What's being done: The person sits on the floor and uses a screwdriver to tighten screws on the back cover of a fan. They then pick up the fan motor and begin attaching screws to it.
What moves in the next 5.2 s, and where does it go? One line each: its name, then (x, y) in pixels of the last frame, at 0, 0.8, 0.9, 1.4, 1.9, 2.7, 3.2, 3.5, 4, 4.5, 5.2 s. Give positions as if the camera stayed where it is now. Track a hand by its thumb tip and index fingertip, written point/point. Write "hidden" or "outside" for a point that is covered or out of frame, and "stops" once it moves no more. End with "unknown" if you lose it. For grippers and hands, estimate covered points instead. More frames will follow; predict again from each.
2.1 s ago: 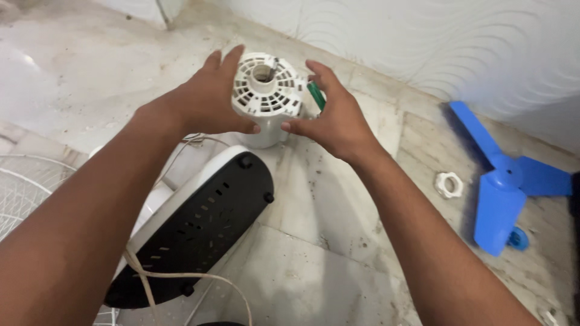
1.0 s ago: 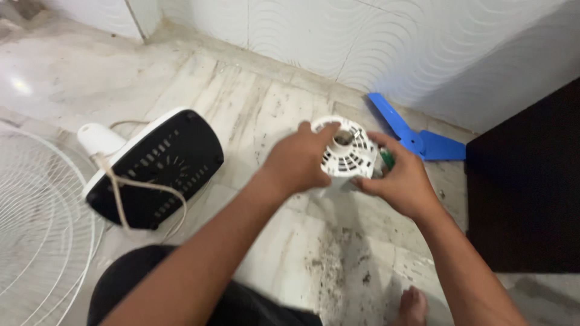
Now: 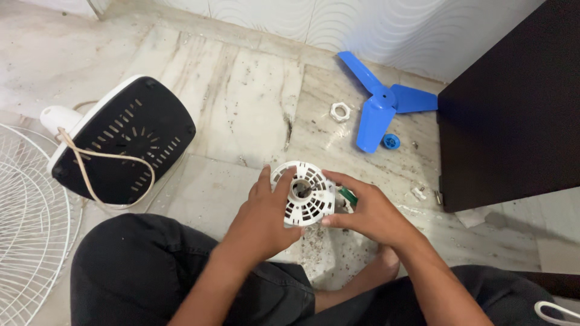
green-handled screwdriver: (348, 197) (396, 153) (398, 152) (427, 153) (428, 162) (386, 145) (384, 151) (401, 154) (419, 154) (406, 150) (356, 128)
blue three-blade fan propeller: (383, 99) (387, 96) (389, 97) (393, 104) (400, 108) (404, 103) (404, 103) (404, 104) (410, 108) (410, 109) (407, 114)
white plastic ring nut: (340, 112) (340, 112) (340, 112) (340, 112) (345, 119) (317, 115) (294, 110) (278, 114) (285, 135) (287, 133) (289, 131)
left hand: (299, 234)/(293, 168) (362, 141)/(359, 143) (370, 137)/(365, 142) (358, 105)/(354, 109) (338, 136)/(342, 111) (321, 117)/(318, 115) (294, 104)/(300, 109) (279, 112)/(280, 116) (290, 121)/(282, 128) (307, 123)/(310, 116) (325, 119)/(326, 120)
right hand: (325, 222)/(323, 175) (380, 147)/(380, 149) (381, 144)/(384, 146) (414, 145)/(416, 149) (414, 159)/(413, 161) (375, 144)/(373, 142) (376, 152)/(373, 151) (396, 155)/(397, 150) (412, 155)/(423, 140) (401, 153)/(408, 134) (365, 136)/(357, 129)

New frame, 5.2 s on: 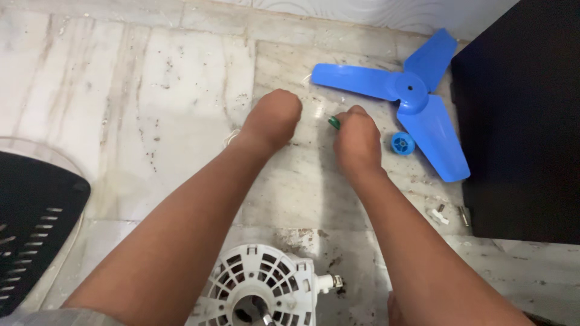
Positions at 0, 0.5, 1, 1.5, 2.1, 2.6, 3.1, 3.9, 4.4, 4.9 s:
white fan motor with vented cover: (261, 294) (261, 294) (261, 294) (261, 294) (270, 301) (269, 302) (276, 305) (262, 307) (269, 298) (266, 296)
green-handled screwdriver: (334, 123) (300, 171) (305, 184) (358, 197) (309, 249) (327, 218) (309, 209) (335, 227) (326, 268) (324, 270)
left hand: (288, 113)/(291, 115) (289, 160)/(293, 163) (288, 180)/(291, 178) (246, 258)/(244, 226) (260, 322)/(253, 310) outside/(264, 301) outside/(272, 311) outside outside/(257, 316) (256, 321)/(253, 314)
right hand: (347, 133)/(335, 123) (302, 177)/(302, 176) (296, 190)/(300, 186) (331, 203)/(332, 195) (293, 257)/(290, 241) (308, 223)/(307, 216) (300, 217)/(297, 197) (322, 233)/(321, 219) (293, 272)/(292, 253) (291, 285)/(286, 266)

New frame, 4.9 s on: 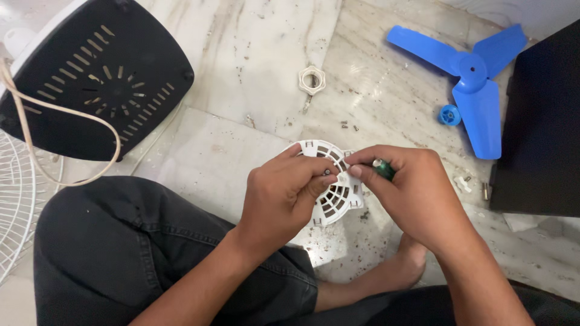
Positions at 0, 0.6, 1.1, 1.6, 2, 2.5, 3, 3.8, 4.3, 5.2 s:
white fan motor with vented cover: (326, 182) (321, 183) (319, 184) (319, 186) (320, 185) (319, 184) (316, 181) (324, 205) (326, 208) (324, 183)
green-handled screwdriver: (383, 168) (369, 177) (362, 181) (358, 182) (361, 179) (358, 182) (355, 183) (355, 186) (349, 185) (352, 177)
left hand: (334, 174)/(331, 171) (334, 177)/(333, 174) (332, 180)/(335, 173) (332, 186)/(335, 182) (337, 187)/(341, 177) (335, 179)/(337, 172) (329, 173)/(335, 166) (335, 176)/(339, 173) (340, 185)/(340, 176) (325, 171)/(332, 161)
right hand: (353, 174)/(349, 162) (343, 183)/(341, 172) (348, 193)/(340, 175) (343, 194)/(336, 176) (340, 189)/(341, 172) (338, 188)/(337, 176) (338, 189)/(335, 173) (345, 203)/(341, 187) (338, 199)/(338, 187) (338, 183)/(335, 173)

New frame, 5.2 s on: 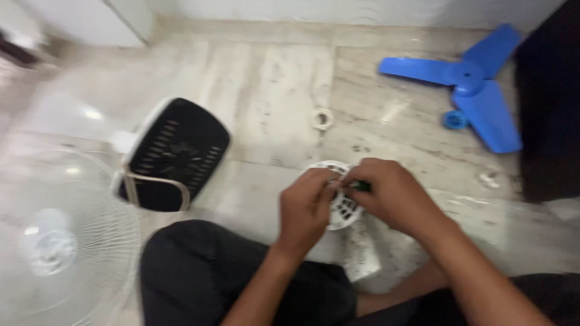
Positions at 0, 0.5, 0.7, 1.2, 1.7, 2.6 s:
green-handled screwdriver: (361, 187) (372, 189) stops
left hand: (332, 186)/(335, 178) (342, 184)/(343, 182) stops
right hand: (350, 194)/(347, 186) (358, 197)/(354, 188) (359, 196)/(352, 184) (361, 193)/(352, 183) (365, 196)/(355, 185) (364, 198)/(357, 186)

